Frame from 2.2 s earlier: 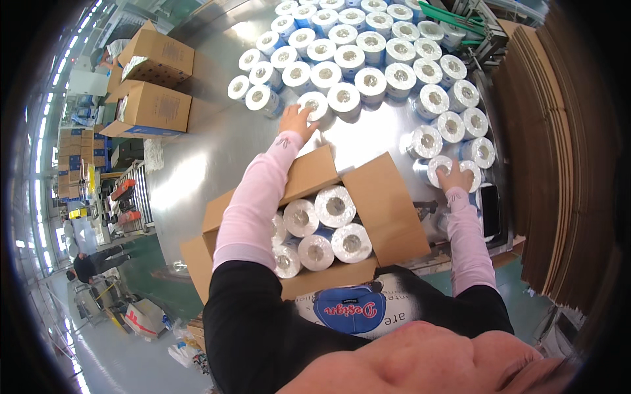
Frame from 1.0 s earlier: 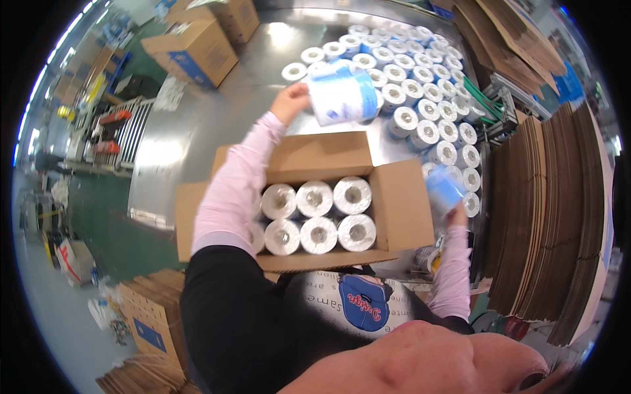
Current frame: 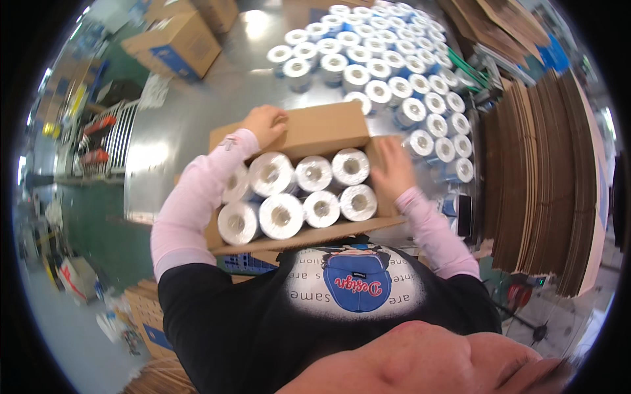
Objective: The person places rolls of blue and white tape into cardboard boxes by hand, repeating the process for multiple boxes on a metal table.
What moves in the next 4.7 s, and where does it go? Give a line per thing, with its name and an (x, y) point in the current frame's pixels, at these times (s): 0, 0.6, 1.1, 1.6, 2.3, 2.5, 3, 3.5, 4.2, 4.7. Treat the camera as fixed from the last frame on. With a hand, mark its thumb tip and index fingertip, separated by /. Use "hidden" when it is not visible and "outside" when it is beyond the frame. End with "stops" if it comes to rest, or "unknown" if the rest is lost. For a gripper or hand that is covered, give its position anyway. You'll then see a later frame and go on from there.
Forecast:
pair of blue and white rolls: (367, 98) (363, 108) (357, 114) (347, 111) (307, 189) (315, 202) (317, 208) (317, 197) stops
pair of blue and white rolls: (429, 135) (424, 140) (403, 165) (438, 136) (388, 168) (370, 191) (366, 198) stops
left hand: (284, 130)/(285, 123) (345, 122)/(336, 117) (351, 130)/(350, 118) (325, 105)/(337, 99) (297, 196)/(299, 177) (313, 209)/(321, 192) (298, 217)/(316, 192) (180, 204)/(168, 191) (197, 219)/(185, 206) (273, 191)/(258, 157)
right hand: (379, 161)/(385, 140) (422, 150)/(424, 134) (393, 170)/(397, 161) (433, 139)/(433, 134) (401, 155)/(390, 142) (377, 194)/(365, 181) (365, 208)/(353, 193) (418, 154)/(429, 123) (436, 148)/(428, 161) (349, 114)/(353, 107)

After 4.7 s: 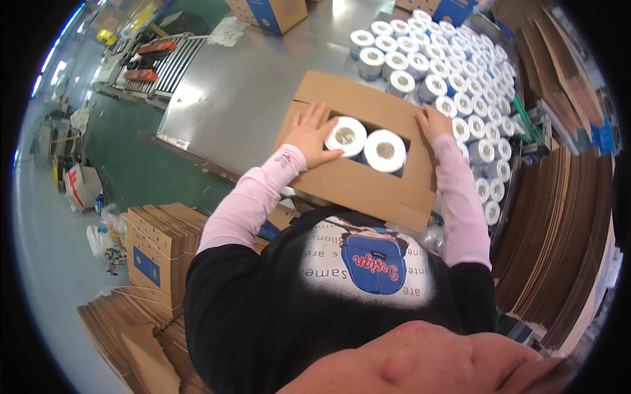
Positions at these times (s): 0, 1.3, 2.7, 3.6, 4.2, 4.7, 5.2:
cardboard box with blue label: (360, 153) (245, 44) (231, 23) stops
cardboard box with blue label: hidden hidden (603, 248) (337, 152) (330, 164) (372, 144) (396, 148)
left hand: (335, 153)/(333, 118) (273, 56)/(253, 43) (310, 185)/(307, 177) (252, 60)/(222, 55) (236, 95)/(220, 65) (300, 114)/(319, 77) (344, 178)/(326, 156)
right hand: (419, 113)/(424, 109) (339, 181)/(335, 175) (585, 282)/(583, 284) (415, 202)/(404, 169) (435, 215)/(427, 185) (451, 141)/(450, 150) (425, 177)/(425, 172)

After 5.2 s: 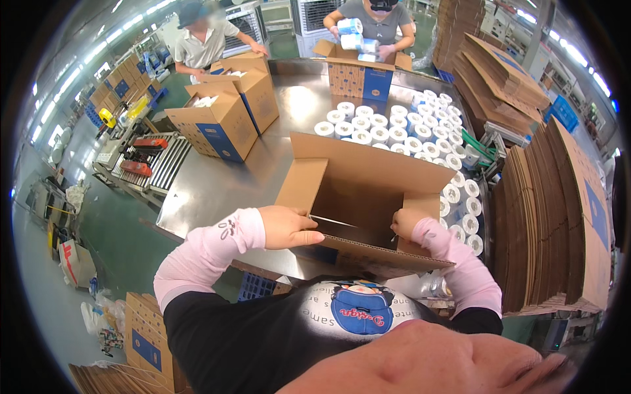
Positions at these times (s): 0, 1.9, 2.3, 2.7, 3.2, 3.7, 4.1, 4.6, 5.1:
cardboard box with blue label: (363, 207) (352, 220) (357, 230) (351, 241) (349, 242) (365, 252) (358, 241) stops
pair of blue and white rolls: hidden hidden hidden hidden hidden (372, 210) (375, 196) (372, 153) (357, 239)
pair of blue and white rolls: hidden hidden hidden hidden hidden (426, 201) (415, 216) (415, 206) (397, 239)
left hand: (322, 232)/(308, 223) (286, 173)/(278, 157) (282, 195)/(290, 199) (289, 181)/(291, 179) (310, 176)/(298, 192) (367, 212)/(365, 199) (387, 203)/(377, 191) (357, 144)/(362, 142) (355, 250)/(361, 240)
right hand: (396, 226)/(396, 224) (440, 218)/(445, 191) (431, 238)/(435, 228) (436, 206)/(429, 195) (419, 196)/(429, 198) (381, 220)/(383, 217) (419, 221)/(413, 211) (421, 202)/(422, 200) (399, 247)/(395, 238)

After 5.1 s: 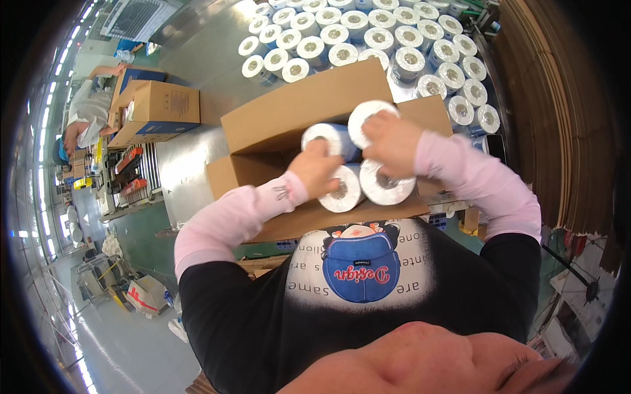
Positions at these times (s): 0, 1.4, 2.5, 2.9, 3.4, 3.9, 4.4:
pair of blue and white rolls: (332, 165) (350, 163) stops
pair of blue and white rolls: hidden (361, 83) (353, 78) (245, 136) (279, 188) (287, 175) (287, 175)
pair of blue and white rolls: hidden (433, 112) (432, 115) (451, 50) (321, 171) (328, 171) (329, 164)
left hand: (333, 181)/(337, 165) (363, 93)/(364, 81) (356, 75)/(344, 70) (240, 145)/(253, 123) (287, 192)/(291, 184) (300, 173)/(313, 157) (182, 386)/(150, 391)
right hand: (383, 166)/(375, 155) (433, 124)/(434, 120) (428, 119)/(430, 116) (441, 65)/(432, 50) (322, 179)/(313, 173) (323, 176)/(320, 164) (320, 175)/(292, 166)

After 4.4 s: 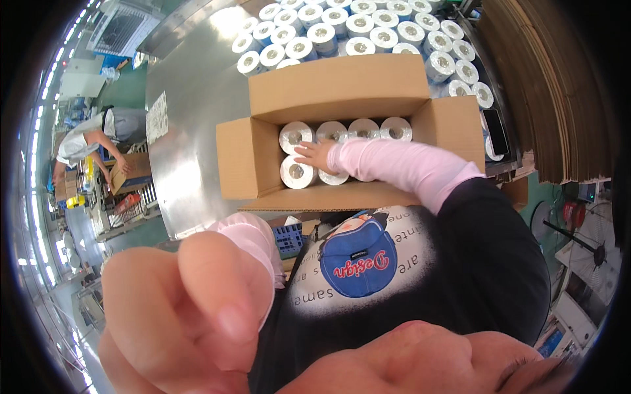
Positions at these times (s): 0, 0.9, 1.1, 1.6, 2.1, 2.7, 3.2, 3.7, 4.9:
cardboard box with blue label: (345, 143) (337, 162) (339, 146) stops
pair of blue and white rolls: (332, 154) (322, 162) (322, 162) (322, 162) (322, 162) hidden hidden hidden hidden
pair of blue and white rolls: hidden (400, 64) (400, 64) (378, 68) (353, 55) (277, 171) (282, 178) stops
pair of blue and white rolls: hidden (442, 60) (442, 60) (438, 70) (421, 102) (322, 148) (314, 163) stops
pair of blue and white rolls: hidden hidden hidden hidden hidden hidden (301, 71) (305, 86) (353, 145)
pair of blue and white rolls: hidden hidden hidden hidden hidden hidden (396, 39) (405, 56) (385, 129)
left hand: outside (350, 39)/(349, 34) (381, 65)/(380, 58) (381, 83)/(379, 72) (350, 50)/(339, 49) (281, 185)/(286, 170) (291, 76)/(290, 69) (322, 85)/(302, 85) (347, 147)/(359, 125)
right hand: (325, 165)/(296, 158) (366, 115)/(362, 111) (369, 94)/(363, 88) (434, 79)/(431, 67) (407, 108)/(414, 109) (326, 163)/(316, 151) (378, 94)/(370, 75) (406, 63)/(397, 53) (381, 144)/(371, 139)

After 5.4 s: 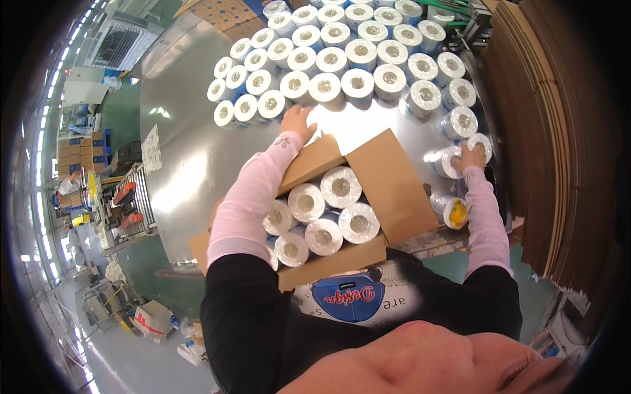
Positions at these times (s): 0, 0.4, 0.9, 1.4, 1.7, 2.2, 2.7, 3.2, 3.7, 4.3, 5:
cardboard box with blue label: (315, 212) (315, 212) (315, 212) (315, 212) (315, 212) (315, 212) (315, 212) (315, 212) (307, 209) (305, 199) (327, 200)
pair of blue and white rolls: (310, 87) (310, 94) (277, 86) (239, 257) (232, 244) (232, 244) (232, 244) (232, 244) (232, 244) hidden hidden
pair of blue and white rolls: (465, 156) (433, 155) (422, 112) (274, 236) (275, 239) (275, 239) (275, 239) (275, 239) (275, 239) hidden hidden
pair of blue and white rolls: hidden hidden hidden hidden (223, 155) (259, 118) (267, 110) (290, 225) (319, 234) (319, 234) hidden
pair of blue and white rolls: hidden hidden hidden hidden hidden (381, 110) (371, 141) (350, 198) (365, 230) (365, 230) hidden
left hand: (315, 123)/(310, 110) (325, 98)/(309, 87) (252, 106)/(252, 97) (243, 268)/(243, 257) (228, 221)/(230, 209) (270, 126)/(266, 110) (266, 111)/(256, 107) (284, 234)/(290, 218) (208, 247)/(189, 235) (276, 284)/(256, 244) (258, 221)/(253, 207)
right hand: (457, 158)/(465, 145) (424, 155)/(432, 146) (415, 109)/(414, 98) (280, 251)/(262, 241) (302, 185)/(286, 166) (394, 118)/(384, 100) (388, 149)/(388, 135) (374, 188)/(350, 179) (395, 228)/(387, 209) (311, 153)/(315, 142) (393, 212)/(388, 193)

